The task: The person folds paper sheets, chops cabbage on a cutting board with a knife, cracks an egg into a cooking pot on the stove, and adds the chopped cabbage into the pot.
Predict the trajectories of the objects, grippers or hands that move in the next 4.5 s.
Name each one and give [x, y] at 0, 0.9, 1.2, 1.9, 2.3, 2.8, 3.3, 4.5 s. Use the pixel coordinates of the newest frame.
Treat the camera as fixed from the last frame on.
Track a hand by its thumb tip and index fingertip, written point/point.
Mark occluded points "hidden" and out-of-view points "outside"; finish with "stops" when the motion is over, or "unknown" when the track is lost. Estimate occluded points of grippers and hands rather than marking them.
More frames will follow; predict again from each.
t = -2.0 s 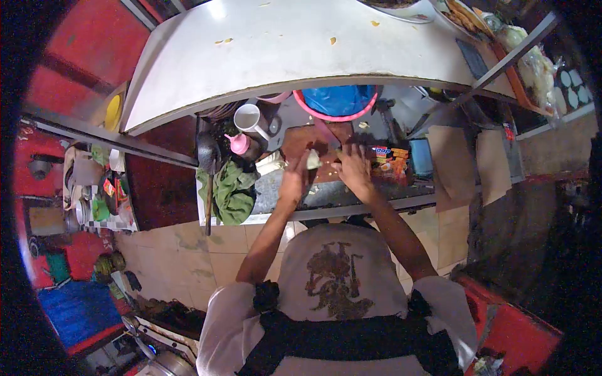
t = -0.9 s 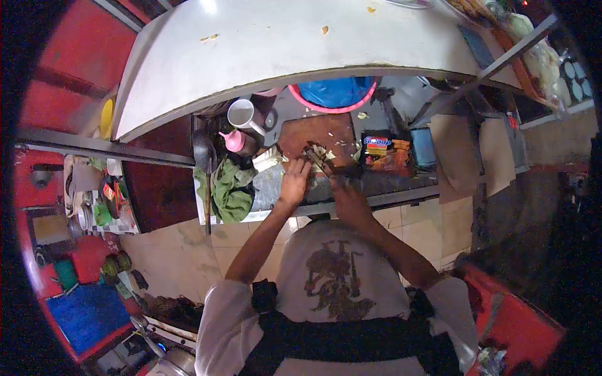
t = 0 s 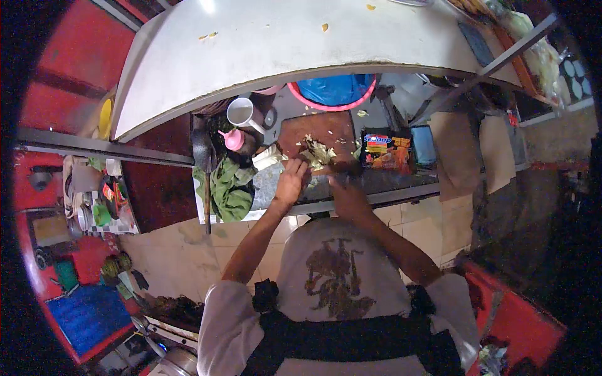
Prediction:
kitchen knife: [319, 162] [313, 160] [308, 158] [321, 155] [370, 153] [322, 159] [314, 167] [312, 167]
cabbage leaf: [267, 156] [267, 156] [267, 156] [267, 156] [267, 156] [303, 165] stops
left hand: [306, 174]/[305, 167] [302, 174]/[302, 167] [300, 176]/[303, 166] [316, 173]/[314, 164] [358, 157]/[353, 146] [290, 169]/[290, 163] [300, 177]/[296, 164] [302, 180]/[300, 166]
right hand: [338, 192]/[330, 174] [330, 188]/[325, 173] [320, 184]/[316, 169] [338, 181]/[336, 167] [377, 179]/[378, 164] [343, 185]/[340, 171] [328, 194]/[326, 179] [330, 197]/[326, 182]

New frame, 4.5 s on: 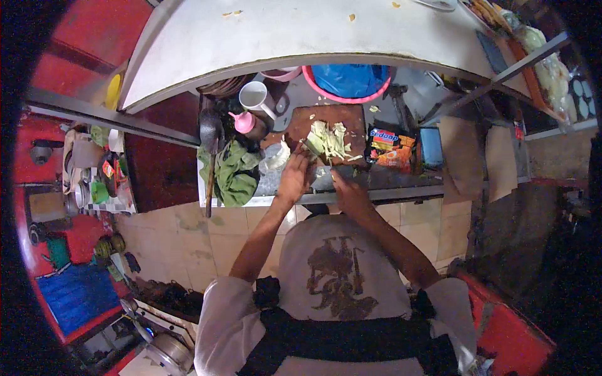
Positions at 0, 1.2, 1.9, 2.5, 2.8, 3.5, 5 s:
kitchen knife: [321, 156] [313, 155] [319, 162] [329, 148] [314, 150] [318, 149] [312, 143]
cabbage leaf with thick stalk: [277, 157] [277, 157] [276, 147] [302, 153] [299, 156] [303, 142] [303, 145]
left hand: [311, 168]/[309, 154] [315, 174]/[307, 160] [292, 167]/[287, 153] [299, 155]/[293, 147] [303, 164]/[293, 157] [306, 157]/[304, 142] [308, 154]/[305, 144]
right hand: [337, 188]/[334, 173] [333, 184]/[329, 171] [332, 180]/[329, 167] [340, 174]/[339, 161] [330, 179]/[329, 166] [332, 175]/[331, 161] [329, 160]/[324, 148]

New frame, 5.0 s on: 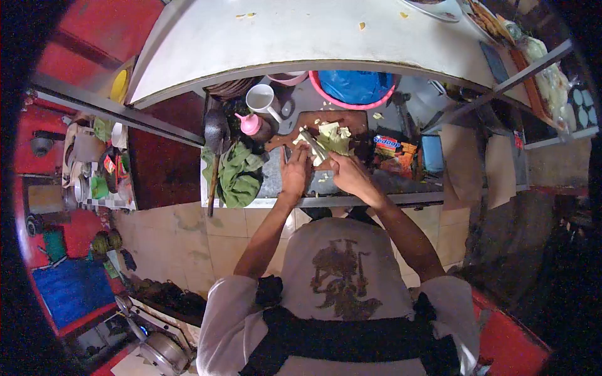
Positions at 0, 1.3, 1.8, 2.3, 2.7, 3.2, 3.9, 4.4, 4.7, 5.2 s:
kitchen knife: [317, 147] [326, 154] [329, 146] [324, 146] [342, 154] [324, 146] [324, 143] [324, 149] [348, 168] [355, 159]
cabbage leaf with thick stalk: [309, 149] [309, 151] [313, 150] [317, 150] [317, 147] [317, 150] [317, 149] [317, 149] [317, 149] [288, 159]
left hand: [312, 158]/[309, 148] [307, 156]/[302, 147] [308, 160]/[310, 146] [311, 157]/[311, 150] [308, 155]/[311, 147] [309, 155]/[312, 147] [307, 153]/[310, 147] [309, 153]/[313, 148] [308, 151]/[313, 144] [283, 161]/[287, 150]
right hand: [334, 164]/[329, 152] [341, 180]/[338, 165] [344, 170]/[342, 156] [335, 169]/[333, 157] [355, 185]/[353, 172] [335, 167]/[332, 157] [336, 164]/[333, 152] [334, 174]/[331, 161] [360, 201]/[355, 187] [367, 188]/[367, 172]

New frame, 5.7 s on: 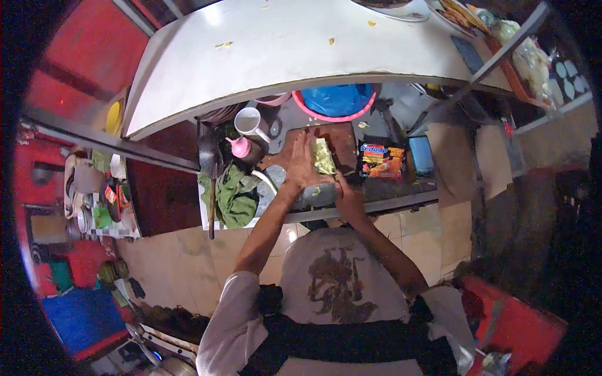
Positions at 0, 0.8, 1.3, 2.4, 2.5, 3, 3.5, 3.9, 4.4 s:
kitchen knife: [334, 160] [403, 142] [399, 118] [388, 113] stops
bunch of cabbage: [324, 157] [311, 153] [311, 153] [311, 158] [309, 160] [314, 153] stops
left hand: [333, 182]/[310, 134] [356, 141]/[348, 133] [366, 138]/[356, 132] [294, 273]/[294, 270] [297, 277]/[297, 273] [266, 300]/[267, 298] [201, 309]/[205, 308] [132, 282]/[139, 286] [91, 234]/[95, 236]
right hand: [337, 186]/[338, 172] [407, 172]/[414, 159] [400, 143]/[407, 128] [301, 164]/[299, 158] [301, 168]/[296, 156] [294, 161]/[297, 149] [202, 234]/[204, 232] [101, 234]/[101, 229] [109, 162]/[111, 160]

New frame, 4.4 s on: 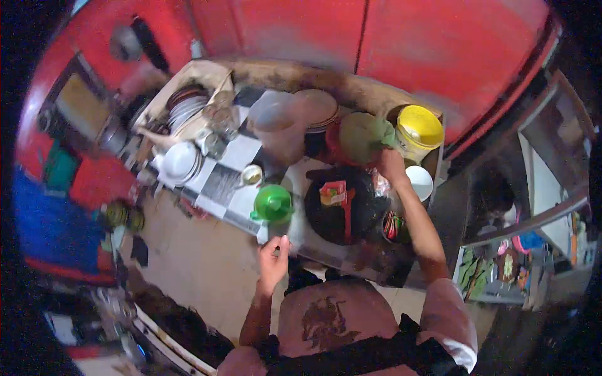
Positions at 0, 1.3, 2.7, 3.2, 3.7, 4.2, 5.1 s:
green plastic bag: [365, 136] [397, 168] stops
blue plastic bag: [530, 241] [530, 241] [540, 249] [542, 254] [551, 260] [549, 254] [546, 294]
left hand: [285, 238]/[287, 246] [497, 320]/[498, 316] [539, 244]/[538, 235] [532, 249]/[530, 243] [533, 236]/[533, 230] [533, 235]/[530, 231] outside
right hand: [378, 159]/[379, 158] [398, 362]/[400, 359] [537, 243]/[537, 242] [527, 262]/[527, 261] [536, 263]/[536, 258] [529, 252]/[533, 243] [426, 334]/[426, 327]

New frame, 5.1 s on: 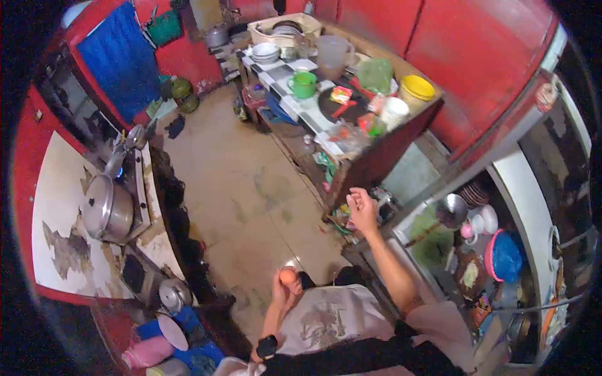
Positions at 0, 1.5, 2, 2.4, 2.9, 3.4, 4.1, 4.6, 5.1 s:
brown egg: [288, 276] [120, 143] [101, 151] [100, 152] [103, 155] [103, 157] [99, 157] [97, 154] [115, 137]
metal spoon: hidden [125, 132] [105, 145] [92, 154] [95, 161] [97, 165] [93, 164] [97, 153] [124, 161]
left hand: [277, 267]/[293, 270] [121, 142]/[119, 144] [101, 150]/[101, 153] [100, 151]/[100, 157] [104, 152]/[103, 156] [104, 156]/[101, 158] [101, 155]/[97, 155] [97, 153]/[96, 156] [116, 135]/[113, 141]
right hand: [349, 198]/[353, 191] [130, 130]/[133, 131] [106, 137]/[105, 137] [99, 148]/[100, 148] [104, 154]/[101, 156] [106, 157]/[103, 157] [102, 157]/[99, 157] [100, 147]/[102, 149] [124, 155]/[129, 152]

